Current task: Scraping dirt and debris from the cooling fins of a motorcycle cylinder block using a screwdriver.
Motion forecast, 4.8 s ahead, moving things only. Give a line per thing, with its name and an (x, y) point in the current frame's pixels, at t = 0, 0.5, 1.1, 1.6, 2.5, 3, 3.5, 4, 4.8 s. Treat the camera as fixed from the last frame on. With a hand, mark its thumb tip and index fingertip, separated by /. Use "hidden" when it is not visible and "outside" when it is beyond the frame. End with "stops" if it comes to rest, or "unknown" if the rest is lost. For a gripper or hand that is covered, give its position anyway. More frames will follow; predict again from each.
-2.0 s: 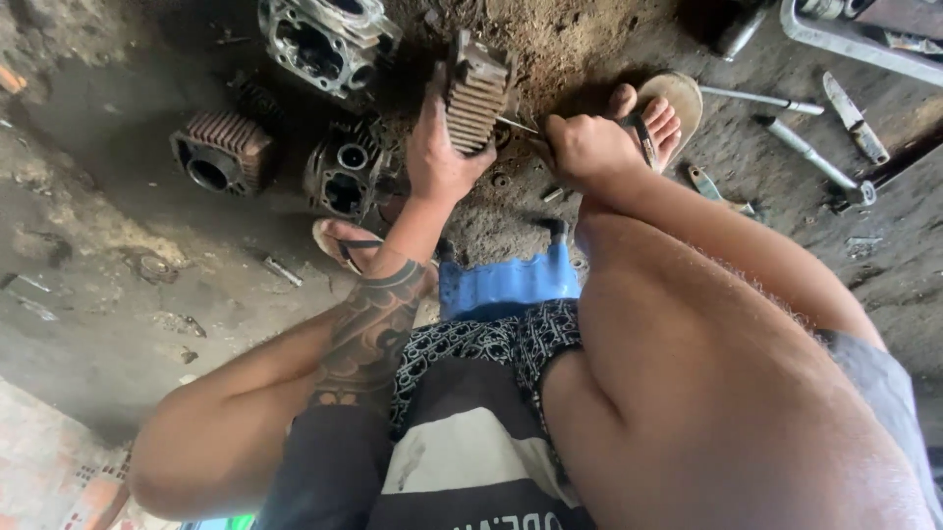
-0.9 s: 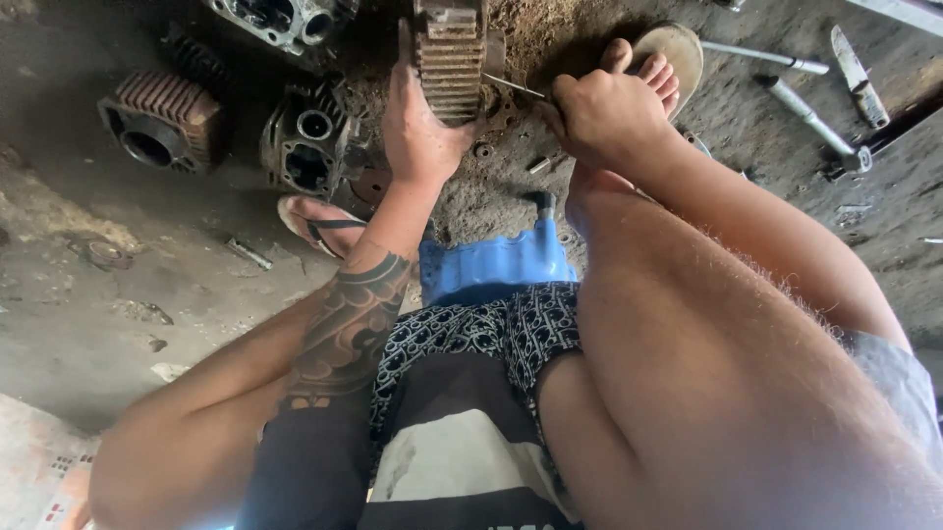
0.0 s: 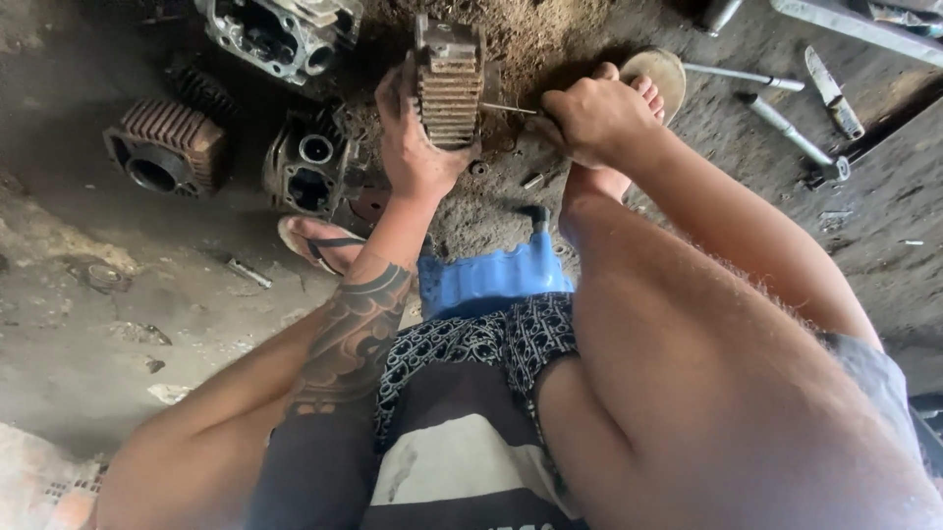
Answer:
rusty finned cylinder block: (448, 82) (449, 68) (461, 73) (465, 74) (468, 73) (474, 69) (470, 78) (471, 63) (512, 56)
screwdriver: (536, 113) (520, 109) (524, 106) (518, 104) (521, 109) (563, 116) (533, 118) (526, 104) (630, 154)
left hand: (491, 129)/(409, 64) (492, 112)/(412, 52) (505, 120)/(412, 48) (500, 123)/(421, 58) (492, 125)/(429, 44) (504, 114)/(431, 43) (508, 114)/(428, 47) (492, 120)/(439, 35) (536, 116)/(495, 18)
right hand: (528, 119)/(566, 126) (549, 126)/(558, 143) (522, 116)/(550, 123) (516, 117)/(545, 114) (525, 123)/(541, 123) (565, 133)/(578, 139) (521, 117)/(549, 142) (519, 118)/(548, 132) (627, 159)/(625, 160)

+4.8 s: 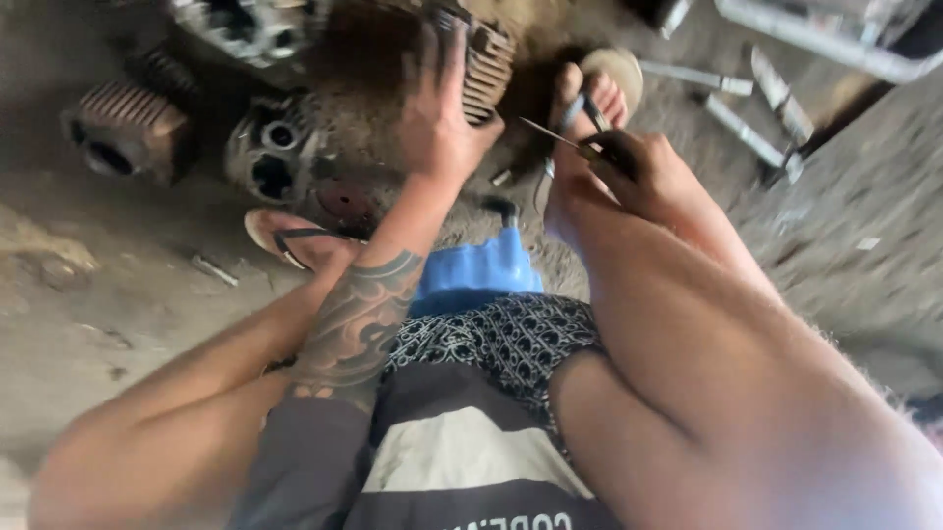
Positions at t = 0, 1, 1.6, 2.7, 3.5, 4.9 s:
rusty finned cylinder block: (471, 65) (451, 57) (435, 43) (421, 24) (405, 45) (396, 33)
screwdriver: (578, 146) (600, 135) (566, 135) (486, 83) (480, 89) (446, 90)
left hand: (498, 121)/(453, 29) (440, 90)/(484, 61) (455, 101)/(403, 5) (450, 82)/(394, 15) (433, 90)/(372, 20) (425, 99)/(368, 12)
right hand: (574, 149)/(575, 153) (613, 149)/(594, 143) (583, 154)/(569, 134) (492, 88)/(508, 84) (485, 97)/(508, 99) (450, 99)/(471, 108)

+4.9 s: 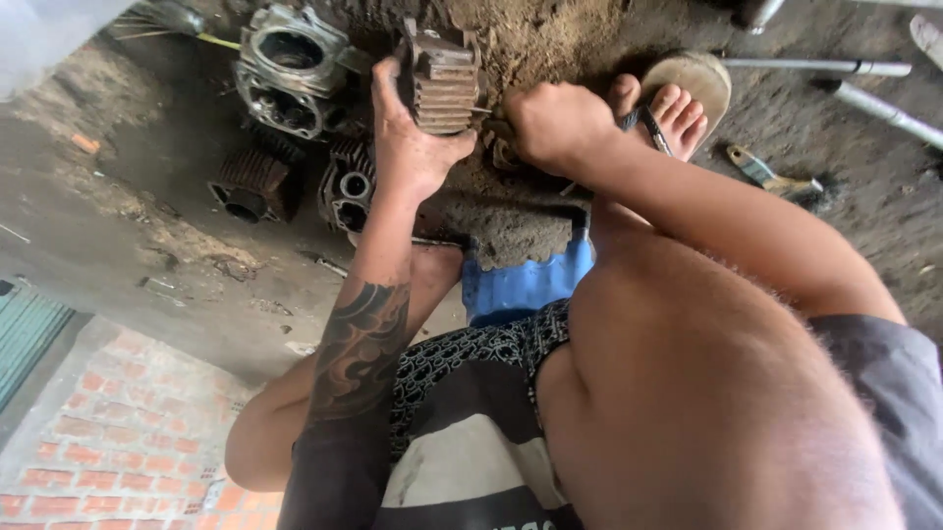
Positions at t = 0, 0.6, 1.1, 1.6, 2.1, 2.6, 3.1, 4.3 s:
rusty finned cylinder block: (441, 79) (450, 86) (450, 80) (451, 84) (447, 92) stops
screwdriver: (504, 115) (528, 125) (505, 117) (505, 116) (546, 145) (543, 130) (536, 106) (532, 137)
left hand: (477, 139)/(409, 67) (473, 135)/(413, 70) (475, 135)/(408, 72) (473, 145)/(410, 75) (474, 152)/(408, 72) (488, 147)/(414, 74) (482, 147)/(415, 81) (482, 151)/(397, 44)
right hand: (507, 126)/(532, 128) (525, 134)/(565, 139) (527, 116)/(538, 127) (524, 125)/(533, 125) (550, 158)/(571, 156) (551, 147)/(574, 143) (561, 93)/(580, 115) (535, 149)/(530, 111)

